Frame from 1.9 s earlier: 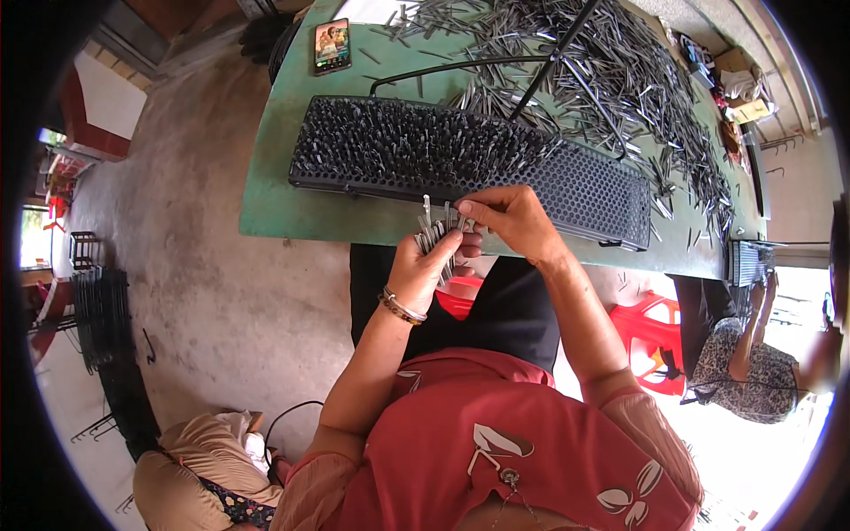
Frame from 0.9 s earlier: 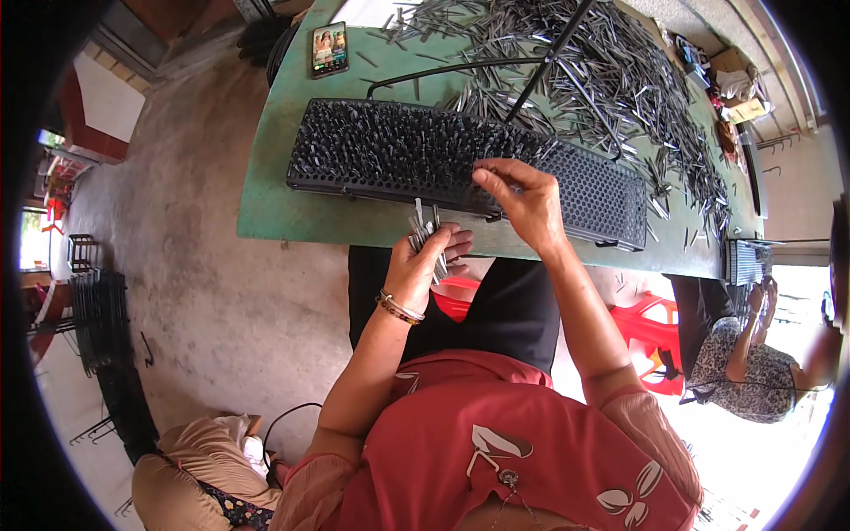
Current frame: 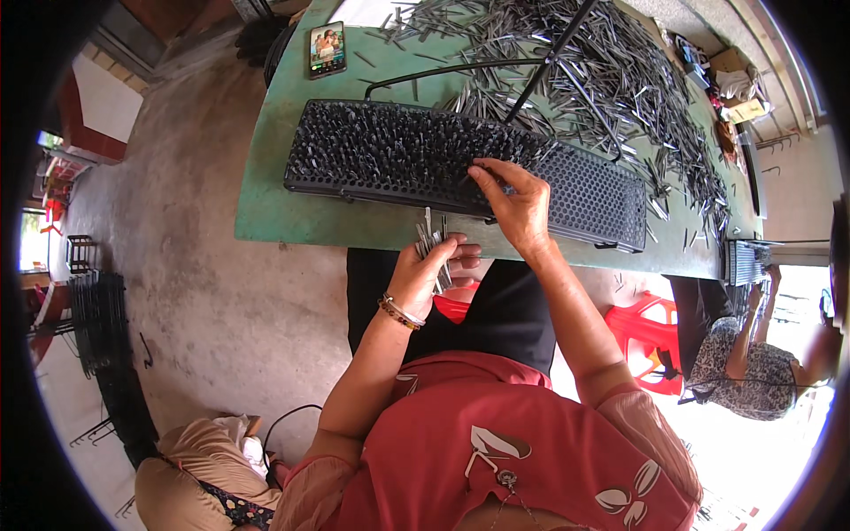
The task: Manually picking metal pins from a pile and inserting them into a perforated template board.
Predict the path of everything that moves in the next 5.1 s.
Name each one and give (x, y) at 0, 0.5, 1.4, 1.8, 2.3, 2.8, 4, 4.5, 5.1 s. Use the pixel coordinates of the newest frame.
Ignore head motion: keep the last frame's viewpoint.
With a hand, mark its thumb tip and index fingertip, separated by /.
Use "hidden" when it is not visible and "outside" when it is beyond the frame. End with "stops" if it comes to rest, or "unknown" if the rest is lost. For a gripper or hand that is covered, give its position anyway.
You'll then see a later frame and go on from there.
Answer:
bundle of metal pins: (433, 246) (435, 248) (442, 254) (439, 250) (423, 242) (410, 242) (419, 248) (423, 249) (428, 242)
left hand: (451, 240)/(464, 240) (453, 243)/(466, 241) (460, 246)/(474, 242) (456, 243)/(471, 237) (440, 235)/(454, 233) (428, 232)/(440, 227) (438, 243)/(453, 236) (443, 244)/(461, 237) (449, 239)/(462, 236)
right hand: (476, 175)/(479, 162) (475, 179)/(477, 165) (474, 183)/(468, 164) (474, 190)/(469, 175) (455, 211)/(454, 203) (448, 195)/(449, 186) (442, 182)/(444, 170) (445, 183)/(446, 173) (467, 163)/(467, 162)

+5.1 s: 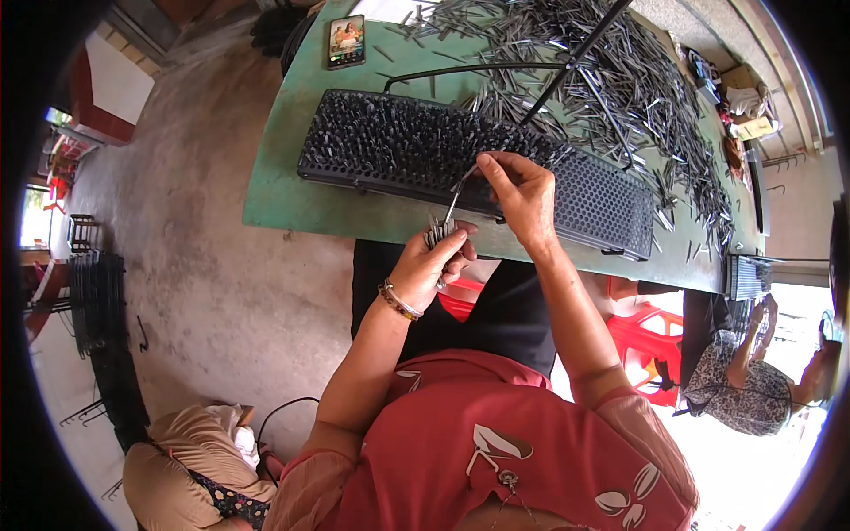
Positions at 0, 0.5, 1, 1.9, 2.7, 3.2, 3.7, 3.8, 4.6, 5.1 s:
bundle of metal pins: (440, 238) (426, 232) (424, 238) (423, 235) (429, 237) (433, 234) (440, 237) (442, 241) (455, 249) (460, 248)
left hand: (462, 235)/(474, 234) (441, 219)/(452, 219) (435, 226)/(448, 230) (429, 224)/(444, 225) (442, 227)/(455, 229) (459, 229)/(458, 230) (462, 235)/(467, 233) (463, 243)/(471, 239) (473, 247)/(485, 248) (481, 248)/(492, 243)
right hand: (483, 161)/(482, 160) (486, 182)/(486, 177) (477, 174)/(481, 163) (466, 187)/(464, 173) (463, 197)/(461, 189) (484, 195)/(482, 186) (489, 180)/(491, 169) (487, 179)/(489, 168) (477, 186)/(472, 167) (475, 217)/(478, 207)

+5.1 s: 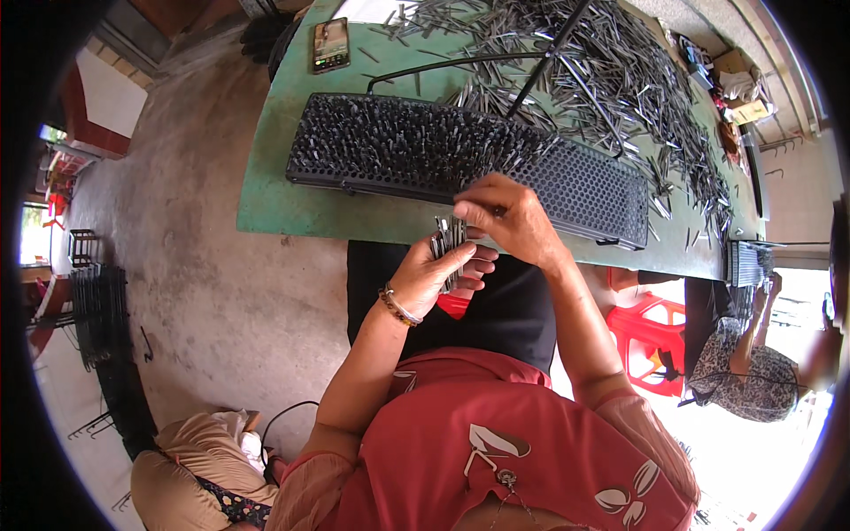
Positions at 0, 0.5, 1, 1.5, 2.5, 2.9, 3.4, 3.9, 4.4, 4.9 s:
bundle of metal pins: (449, 244) (461, 243) (463, 222) (467, 236) (468, 238) (468, 239) (474, 233) (476, 236) (466, 242) (468, 244)
left hand: (470, 243)/(481, 238) (480, 242)/(490, 237) (483, 215)/(492, 216) (482, 227)/(494, 231) (485, 230)/(496, 233) (485, 233)/(496, 235) (493, 225)/(505, 229) (492, 223)/(504, 225) (482, 231)/(497, 228) (487, 234)/(501, 227)
right hand: (463, 213)/(465, 203) (492, 226)/(490, 221) (524, 185)/(523, 180) (519, 162)/(523, 154) (506, 164)/(512, 156) (501, 170)/(503, 160) (502, 198)/(501, 194) (507, 164)/(512, 146) (496, 172)/(499, 155) (487, 212)/(489, 208)

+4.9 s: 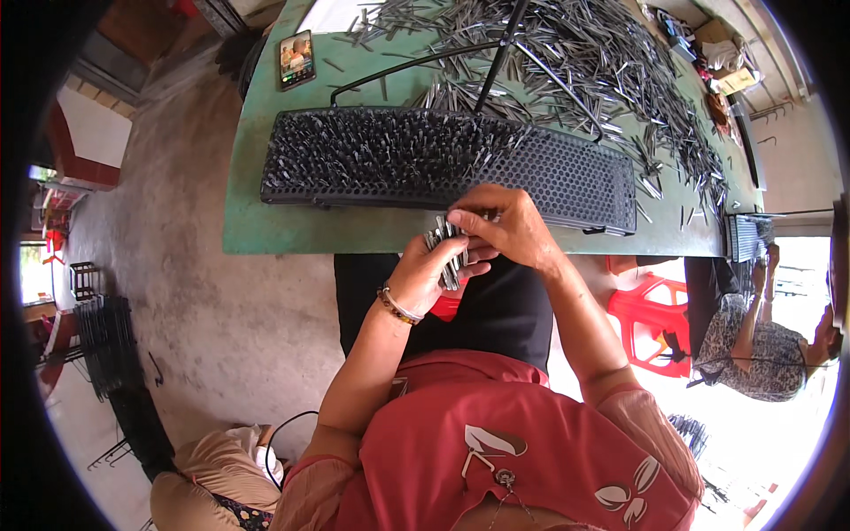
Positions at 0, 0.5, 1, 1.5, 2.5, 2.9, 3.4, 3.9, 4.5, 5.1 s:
bundle of metal pins: (445, 247) (444, 246) (443, 248) (442, 248) (434, 250) (438, 252) (449, 256) (503, 232) (497, 233) (495, 225)
left hand: (462, 236)/(478, 226) (460, 232)/(478, 232) (459, 233)/(477, 232) (460, 234)/(478, 233) (453, 232)/(469, 232) (457, 238)/(471, 232) (465, 260)/(484, 242) (519, 225)/(534, 223) (510, 230)/(524, 230) (515, 224)/(528, 223)
right hand: (460, 214)/(463, 208) (477, 166)/(479, 153) (459, 171)/(461, 158) (459, 182)/(455, 167) (465, 169)/(466, 160) (456, 184)/(456, 168) (466, 216)/(467, 213) (558, 161)/(553, 153) (539, 136)/(540, 126) (527, 163)/(530, 151)

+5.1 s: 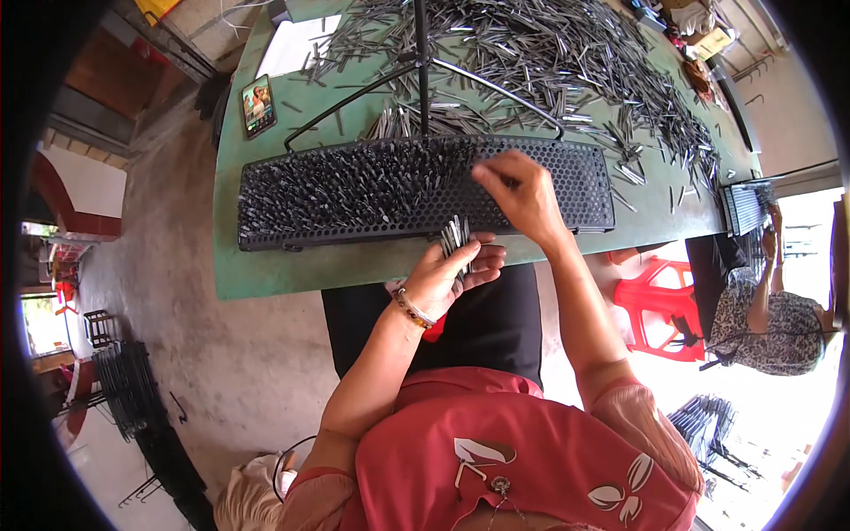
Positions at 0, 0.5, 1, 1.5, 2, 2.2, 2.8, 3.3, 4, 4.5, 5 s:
bundle of metal pins: (456, 246) (463, 230) (468, 214) (474, 214) (470, 223) (473, 231) (480, 236) (485, 235) (496, 232) (488, 239) (478, 245)
left hand: (475, 242)/(491, 238) (486, 232)/(500, 230) (489, 206)/(501, 210) (493, 207)/(502, 213) (488, 221)/(504, 225) (486, 225)/(503, 228) (495, 233)/(514, 232) (501, 229)/(518, 226) (513, 227)/(529, 229) (502, 232)/(525, 233) (490, 237)/(509, 241)
right hand: (478, 177)/(481, 164) (495, 206)/(492, 209) (507, 192)/(505, 189) (511, 192)/(505, 186) (504, 138)/(502, 127) (497, 142)/(496, 132) (490, 151)/(488, 139) (496, 216)/(492, 215) (531, 130)/(530, 123) (523, 136)/(521, 124) (526, 136)/(523, 124)

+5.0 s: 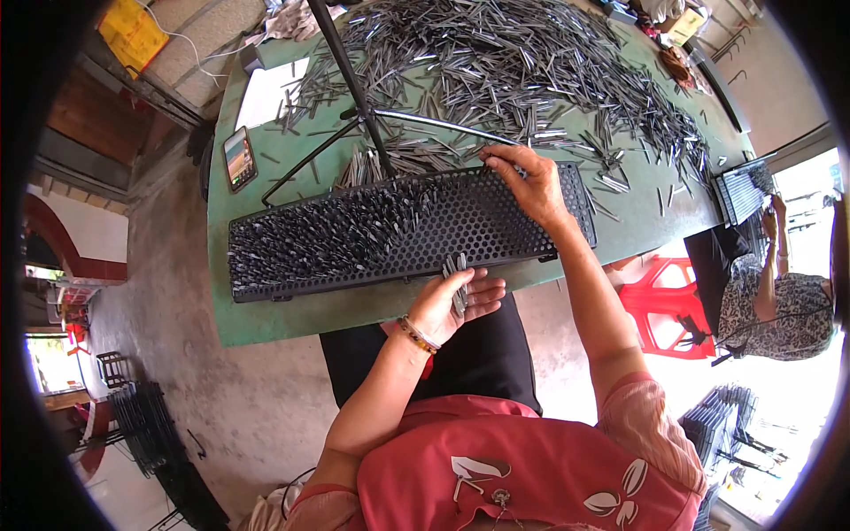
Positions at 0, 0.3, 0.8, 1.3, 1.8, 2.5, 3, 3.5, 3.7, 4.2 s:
left hand: (467, 272)/(489, 273) (469, 274)/(489, 275) (471, 263)/(493, 256) (473, 266)/(495, 262) (473, 266)/(497, 264) (473, 276)/(496, 274) (471, 269)/(495, 269) (478, 277)/(498, 270) (476, 296)/(494, 273) (477, 301)/(495, 273)
right hand: (493, 165)/(490, 153) (488, 175)/(485, 162) (470, 241)/(468, 236) (488, 171)/(489, 161) (484, 166)/(484, 155) (477, 183)/(475, 168) (467, 226)/(466, 212) (486, 178)/(489, 174) (482, 169)/(485, 162) (464, 181)/(466, 169)

